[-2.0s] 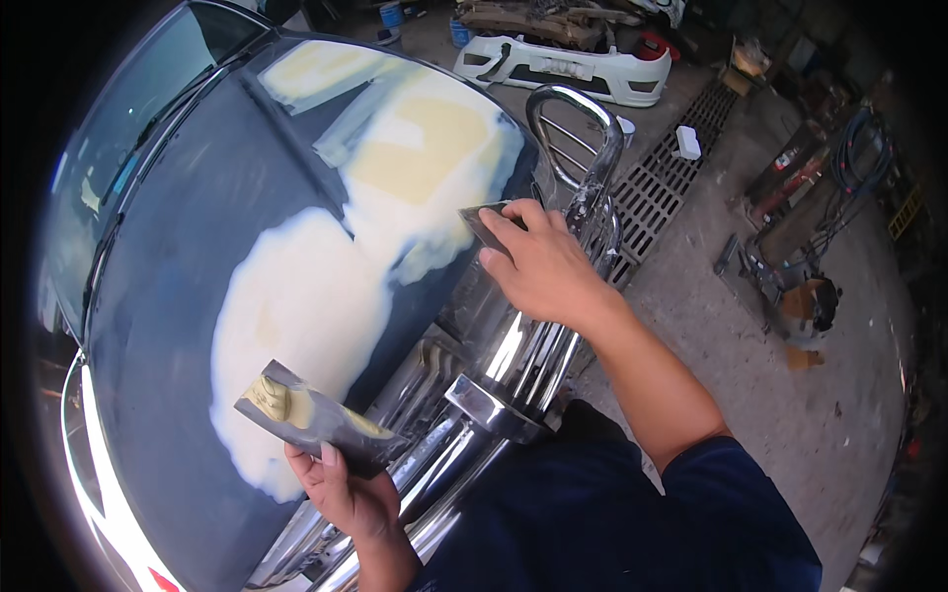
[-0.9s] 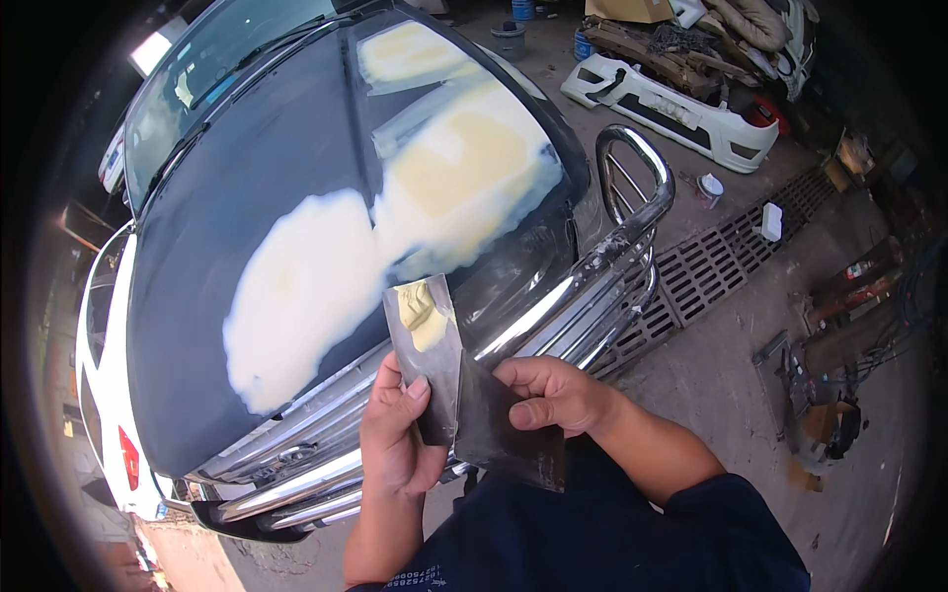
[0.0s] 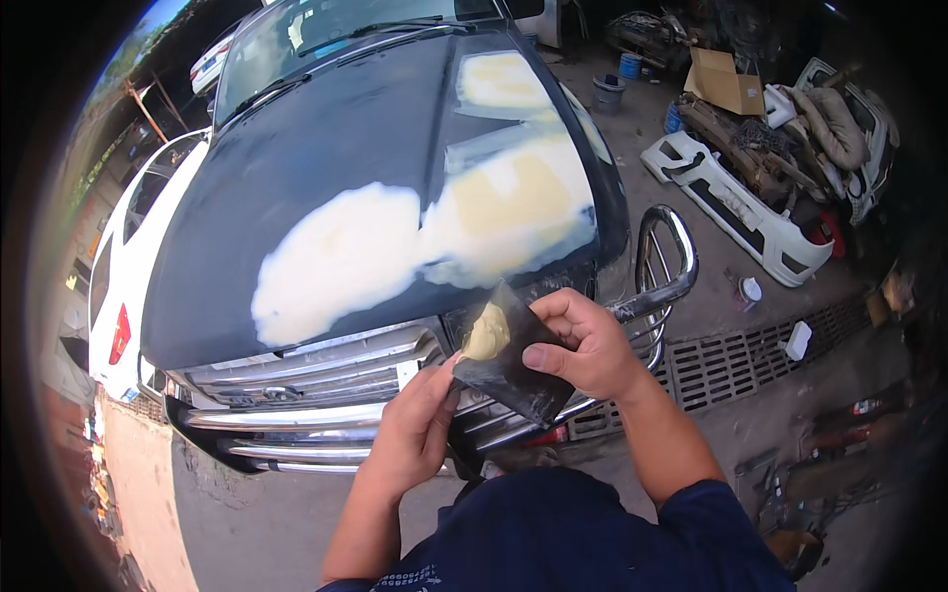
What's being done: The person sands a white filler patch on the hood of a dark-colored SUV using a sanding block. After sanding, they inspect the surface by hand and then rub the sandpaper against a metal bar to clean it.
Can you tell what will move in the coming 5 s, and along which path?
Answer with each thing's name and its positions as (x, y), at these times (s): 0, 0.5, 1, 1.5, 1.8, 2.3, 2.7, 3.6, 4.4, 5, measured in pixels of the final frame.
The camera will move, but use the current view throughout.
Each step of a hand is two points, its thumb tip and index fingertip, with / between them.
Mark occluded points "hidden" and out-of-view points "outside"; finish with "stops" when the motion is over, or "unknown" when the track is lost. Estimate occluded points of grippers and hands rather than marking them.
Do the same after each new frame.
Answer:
metal putty blade with yellow filler: (456, 379) (417, 385) (427, 341) (375, 401) (376, 410) (387, 411) (391, 409) (392, 410) (382, 396) (385, 397)
dark rectangular filler spreader: (511, 358) (448, 335) (465, 278) (500, 158) (466, 192) (440, 222) (436, 218) (435, 215) (475, 219) (448, 237)
left hand: (454, 399)/(466, 355) (402, 397)/(407, 354) (431, 357)/(410, 324) (385, 416)/(349, 407) (392, 424)/(354, 411) (402, 420)/(365, 413) (408, 420)/(370, 408) (408, 422)/(377, 416) (395, 416)/(363, 406) (399, 417)/(364, 407)
right hand: (528, 350)/(519, 316) (497, 360)/(428, 349) (500, 309)/(464, 302) (524, 176)/(485, 154) (502, 197)/(458, 194) (471, 234)/(436, 233) (471, 222)/(434, 226) (468, 217)/(435, 223) (509, 226)/(468, 228) (478, 241)/(449, 246)

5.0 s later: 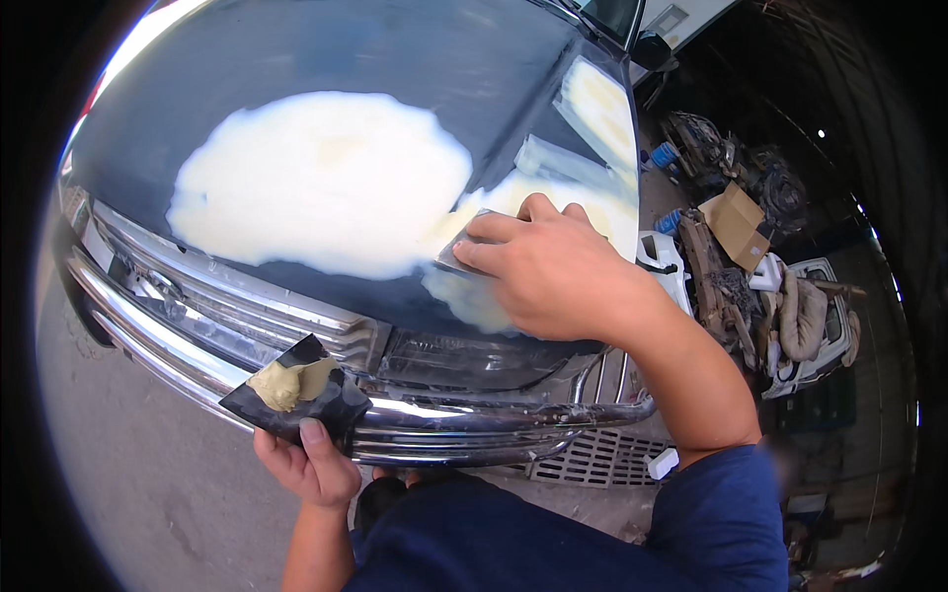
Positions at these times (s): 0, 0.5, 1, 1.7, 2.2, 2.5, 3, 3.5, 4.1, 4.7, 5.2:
metal putty blade with yellow filler: (298, 394) (314, 373) (314, 355) (315, 353) (386, 390) (322, 417) (252, 376) (289, 349) (231, 358) (128, 223) (126, 244)
dark rectangular filler spreader: (486, 246) (508, 315) (524, 214) (527, 268) (525, 407) (540, 244) (480, 263) (506, 368) (369, 392) (300, 304) (323, 246)
left hand: (308, 430)/(265, 393) (314, 411)/(281, 364) (304, 391)/(279, 341) (315, 390)/(283, 347) (375, 425)/(349, 368) (317, 459)/(276, 398) (244, 409)/(225, 355) (285, 396)/(260, 334) (240, 418)/(222, 338) (116, 262)/(120, 209) (114, 269)/(121, 231)
right hand: (520, 279)/(476, 254) (539, 371)/(488, 328) (541, 256)/(510, 205) (558, 302)/(520, 266) (527, 453)/(510, 424) (553, 285)/(532, 232) (505, 306)/(475, 270) (499, 418)/(489, 363) (379, 463)/(344, 409) (293, 354)/(309, 264) (313, 301)/(332, 219)

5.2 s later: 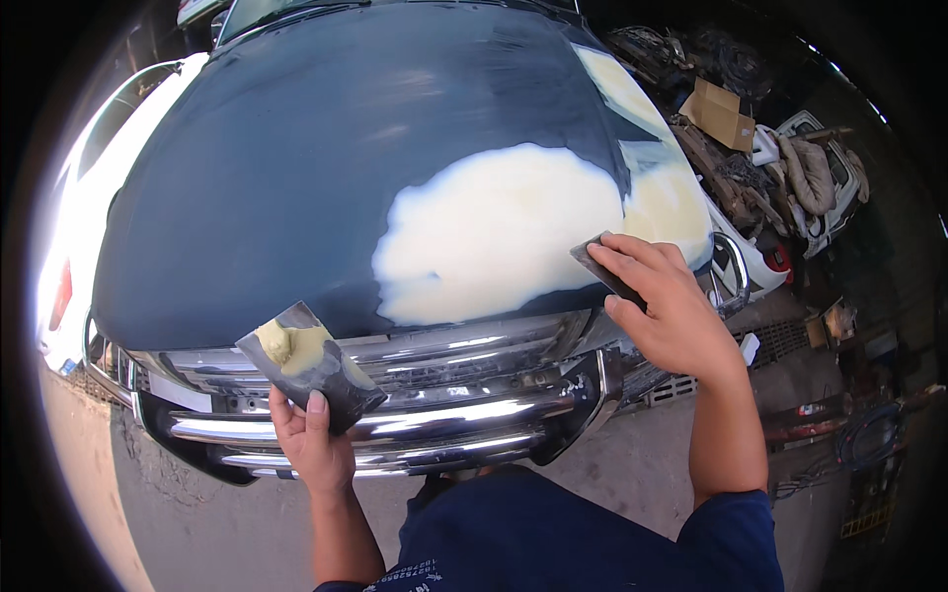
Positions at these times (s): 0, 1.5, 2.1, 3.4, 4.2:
metal putty blade with yellow filler: (311, 367) (250, 373) (253, 379) (253, 374) (254, 372)
dark rectangular filler spreader: (610, 269) (456, 203) (409, 177) (388, 307) (394, 343)
left hand: (316, 398)/(288, 359) (245, 396)/(238, 354) stops
right hand: (624, 305)/(604, 251) (456, 229)/(467, 189) (404, 206)/(428, 186) (383, 339)/(398, 292) (389, 382)/(391, 331)

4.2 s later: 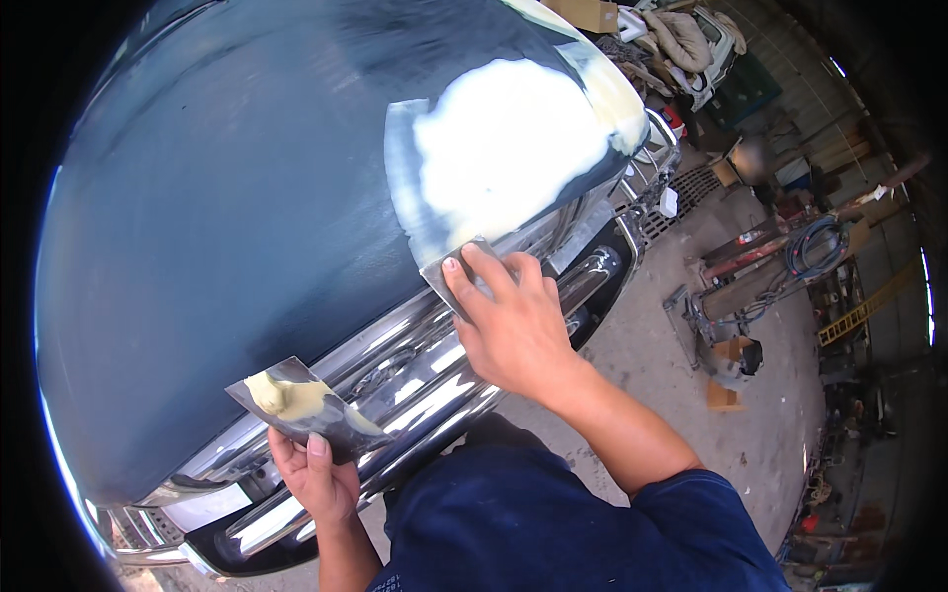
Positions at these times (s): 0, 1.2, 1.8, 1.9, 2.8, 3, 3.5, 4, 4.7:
metal putty blade with yellow filler: (305, 410) (294, 382) (292, 383) (289, 382) (290, 381) (292, 372) (364, 333) (396, 316) (364, 357)
dark rectangular filler spreader: (462, 280) (441, 92) (438, 222) (443, 240) (465, 280) (451, 306) (479, 309) (512, 305) (559, 271)
left hand: (315, 441)/(279, 397) (306, 413)/(270, 365) (300, 411)/(269, 368) (298, 412)/(268, 368) (301, 411)/(268, 367) (297, 403)/(267, 360) (385, 388)/(341, 330) (420, 375)/(378, 315) (375, 391)/(334, 345)
right hand: (471, 323)/(456, 267) (471, 108)/(448, 91) (464, 255)/(444, 215) (467, 280)/(448, 234) (463, 322)/(464, 268) (454, 352)/(449, 299) (483, 370)/(470, 320) (515, 365)/(506, 314) (552, 301)/(556, 260)

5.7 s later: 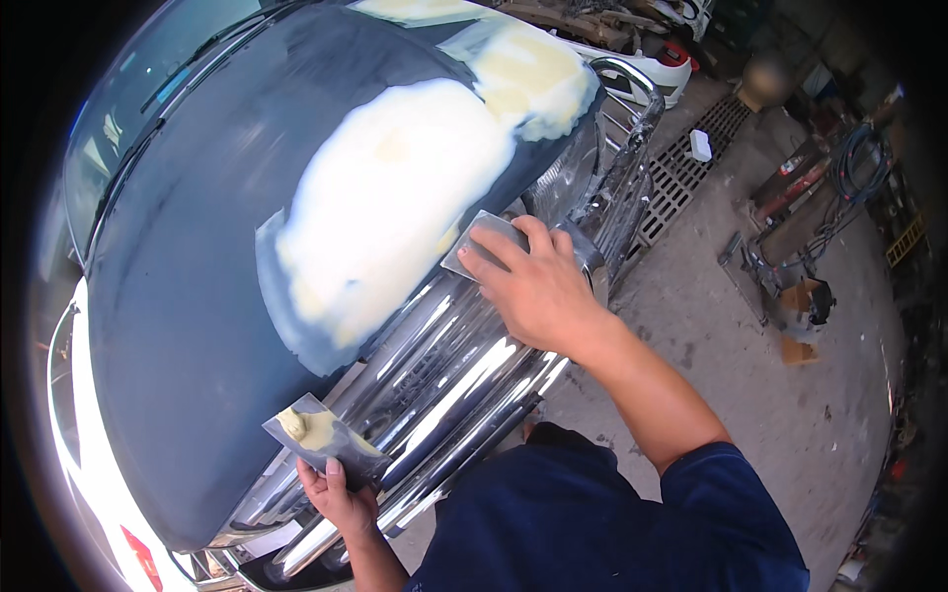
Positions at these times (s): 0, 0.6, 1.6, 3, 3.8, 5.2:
dark rectangular filler spreader: (484, 247) (509, 210) (530, 165) (435, 283) (483, 223) (529, 163)
right hand: (494, 288)/(471, 255) (519, 247)/(498, 211) (545, 199)/(522, 169) (439, 314)/(444, 276) (486, 261)/(479, 223) (534, 178)/(533, 158)

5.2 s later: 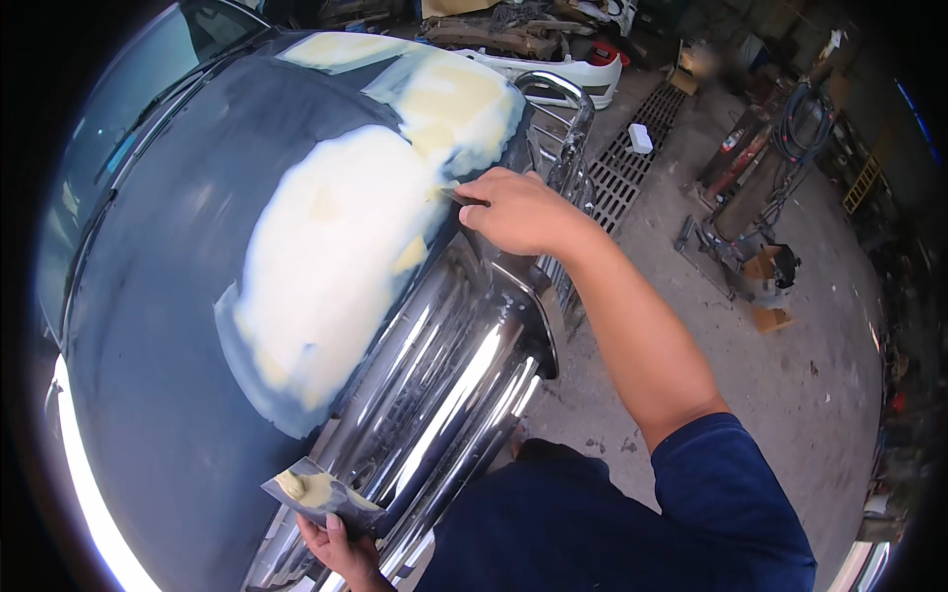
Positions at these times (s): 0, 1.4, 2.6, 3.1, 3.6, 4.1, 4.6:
metal putty blade with yellow filler: (321, 499) (326, 485) (322, 477) (332, 445) (320, 460) (353, 472) (353, 473)
dark rectangular filler spreader: (465, 197) (384, 378) (431, 258) (393, 385) (473, 189) (434, 260) (429, 259)
left hand: (331, 516)/(301, 490) (331, 508)/(304, 472) (327, 498)/(298, 461) (334, 467)/(309, 428) (331, 485)/(293, 449) (364, 493)/(335, 462) (362, 492)/(334, 462)
right hand: (471, 212)/(469, 190) (392, 414)/(379, 370) (431, 279)/(443, 252) (405, 432)/(383, 380) (479, 209)/(478, 182) (448, 274)/(441, 242) (437, 290)/(437, 255)

